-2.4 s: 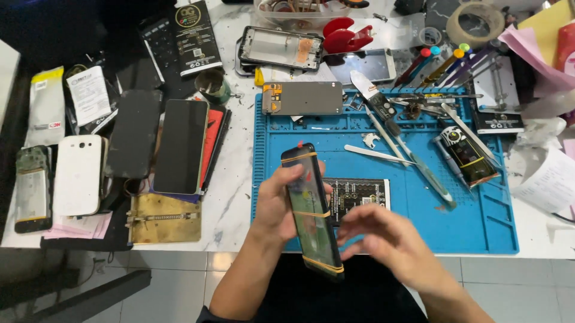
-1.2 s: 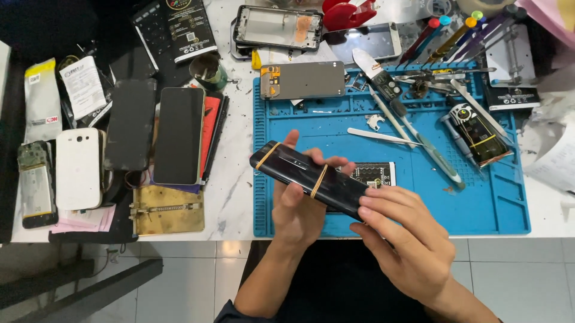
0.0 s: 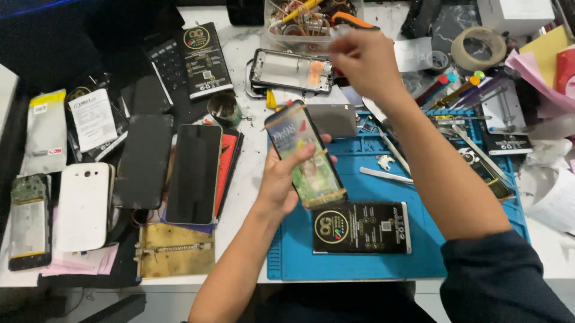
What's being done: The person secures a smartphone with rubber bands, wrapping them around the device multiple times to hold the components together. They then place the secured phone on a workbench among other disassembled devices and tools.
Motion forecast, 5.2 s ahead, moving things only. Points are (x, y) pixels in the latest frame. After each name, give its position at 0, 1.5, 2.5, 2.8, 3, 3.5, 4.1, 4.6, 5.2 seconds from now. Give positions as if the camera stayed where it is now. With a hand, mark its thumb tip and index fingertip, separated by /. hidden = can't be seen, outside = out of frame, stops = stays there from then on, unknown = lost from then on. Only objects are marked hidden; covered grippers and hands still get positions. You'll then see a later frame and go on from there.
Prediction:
black smartphone with green wallpaper: (305, 156) (312, 155) (322, 178) (298, 166) (294, 166) (303, 173) (304, 167) (305, 163) (293, 156)
tan rubber band: hidden (398, 79) (348, 165) (312, 169) (310, 170) (319, 176) (320, 169) (319, 163) (306, 157)
left hand: (315, 149)/(310, 132) (317, 147)/(317, 135) (332, 168)/(321, 144) (308, 153)/(288, 138) (304, 153)/(284, 138) (312, 160)/(296, 139) (322, 160)/(302, 136) (318, 155)/(300, 136) (303, 150)/(289, 130)
right hand: (333, 56)/(329, 54) (413, 62)/(408, 52) (333, 191)/(359, 122) (323, 213)/(336, 149) (331, 210)/(327, 155) (343, 177)/(343, 158) (333, 182)/(330, 166) unknown

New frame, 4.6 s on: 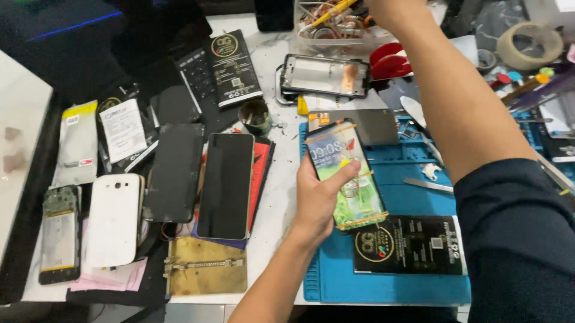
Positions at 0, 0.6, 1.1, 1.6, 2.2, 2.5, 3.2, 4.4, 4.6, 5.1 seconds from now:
black smartphone with green wallpaper: (346, 175) (333, 167) (350, 196) (377, 204) (373, 200) (356, 190) (349, 186) (332, 181) (331, 180) (344, 164)
tan rubber band: (362, 175) (349, 169) (356, 204) hidden hidden hidden hidden hidden hidden hidden
tan rubber band: hidden hidden (402, 138) (397, 191) (386, 194) (374, 190) (367, 185) (348, 173) (346, 174) (354, 151)
left hand: (362, 167)/(339, 146) (346, 161)/(327, 140) (367, 191)/(355, 168) (402, 206)/(385, 178) (396, 202)/(381, 178) (377, 186)/(360, 162) (367, 174)/(351, 153) (348, 165)/(318, 148) (349, 165)/(316, 148) (313, 163)/(323, 138)

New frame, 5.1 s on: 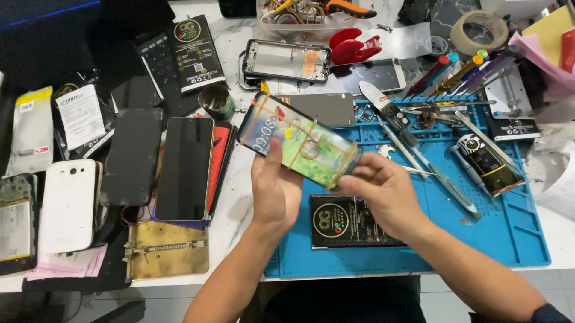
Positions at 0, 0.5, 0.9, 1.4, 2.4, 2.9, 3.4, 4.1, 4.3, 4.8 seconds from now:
black smartphone with green wallpaper: (299, 142) (328, 168) (307, 147) (301, 142) (339, 169) (303, 151) (314, 158) stops
tan rubber band: (307, 128) (312, 160) (290, 148) (287, 144) (323, 160) (285, 153) (298, 161) (296, 157) stops
tan rubber band: hidden hidden hidden (316, 20) (367, 157) (318, 147) (328, 155) stops
left hand: (266, 140)/(279, 118) (325, 180)/(343, 170) (309, 137)/(316, 132) (306, 134)/(311, 130) (346, 171)/(349, 163) (315, 142)/(311, 145) (324, 147)/(323, 150) (317, 150)/(320, 145) (317, 145)/(320, 144) (317, 145)/(320, 144)
right hand: (339, 183)/(341, 163) (358, 129)/(338, 124) (306, 0)/(312, 8) (317, 2)/outside (358, 168)/(421, 62) (332, 221)/(341, 143) (342, 193)/(342, 146) (344, 5)/(335, 7) outside (321, 10)/(314, 10)

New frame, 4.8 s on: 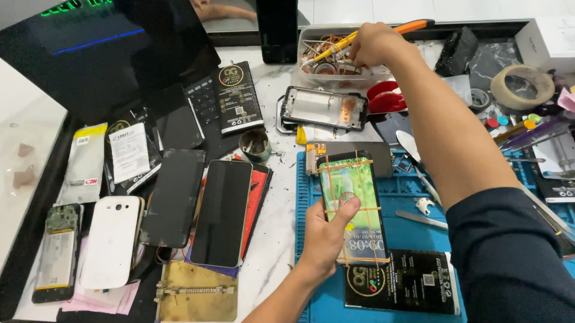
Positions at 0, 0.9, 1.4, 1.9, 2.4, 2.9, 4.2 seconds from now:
black smartphone with green wallpaper: (353, 208) (352, 206) (358, 212) (371, 220) (370, 220) (355, 215) (337, 210)
tan rubber band: (336, 206) (334, 205) (344, 209) (355, 213) (354, 214) (341, 214) (322, 216)
tan rubber band: (367, 206) (367, 204) (375, 211) (389, 220) hidden hidden hidden
tan rubber band: hidden (368, 30) (400, 138) (423, 215) (398, 220) (375, 215) (350, 202)
left hand: (357, 200)/(359, 198) (356, 200)/(357, 193) (370, 204)/(362, 209) (382, 222)/(379, 210) (379, 221)/(376, 211) (367, 207)/(361, 205) (346, 195)/(341, 202)
right hand: (360, 62)/(353, 61) (386, 19)/(371, 18) (423, 115)/(412, 113) (412, 232)/(472, 129) (391, 232)/(435, 136) (382, 272)/(382, 198) (381, 251)/(377, 250)

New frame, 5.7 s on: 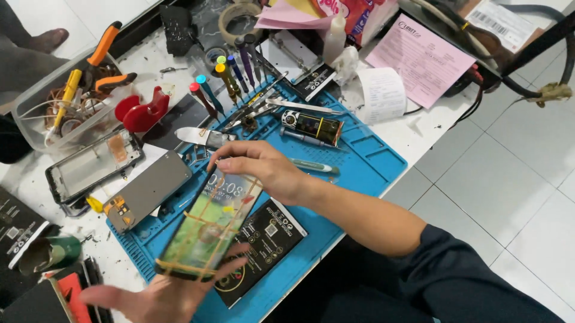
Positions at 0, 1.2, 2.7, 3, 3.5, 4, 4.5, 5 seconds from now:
black smartphone with green wallpaper: (210, 220) (164, 239) (175, 251) (180, 231) (179, 214) (172, 215) (163, 221) (163, 222)
left hand: (96, 279)/(211, 218) (182, 261)/(138, 231) (86, 273)/(120, 226) (106, 266)/(147, 212) (165, 238)/(159, 209) (158, 242)/(153, 211) (146, 247)/(139, 215) (148, 247)/(140, 216)
right hand: (220, 167)/(212, 171) (222, 271)/(178, 208) (215, 283)/(183, 219) (218, 271)/(185, 205) (212, 252)/(189, 180) (211, 245)/(185, 184) (209, 244)/(181, 191) (206, 239)/(178, 193)

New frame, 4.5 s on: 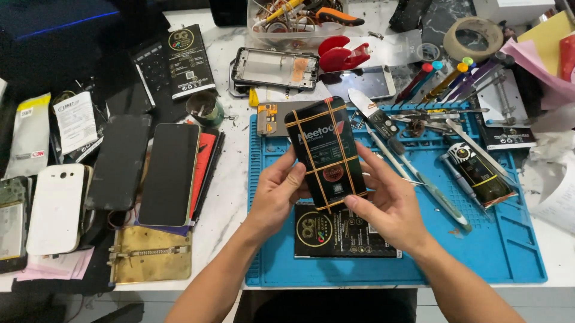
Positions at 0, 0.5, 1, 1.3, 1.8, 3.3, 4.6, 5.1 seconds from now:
black smartphone with green wallpaper: (325, 154) (325, 155) (325, 155) (329, 162) (328, 164) (326, 160) (320, 153) (174, 52)
left hand: (301, 164)/(308, 135) (300, 165)/(306, 136) (301, 164)/(307, 135) (304, 167)/(314, 143) (303, 168)/(310, 141) (303, 167)/(310, 141) (294, 161)/(300, 135) (152, 60)/(160, 53)
right hand: (345, 200)/(357, 143) (348, 195)/(357, 142) (349, 197)/(358, 142) (349, 199)/(361, 142) (351, 195)/(361, 140) (352, 196)/(359, 143) (358, 197)/(369, 140) (344, 200)/(361, 152)

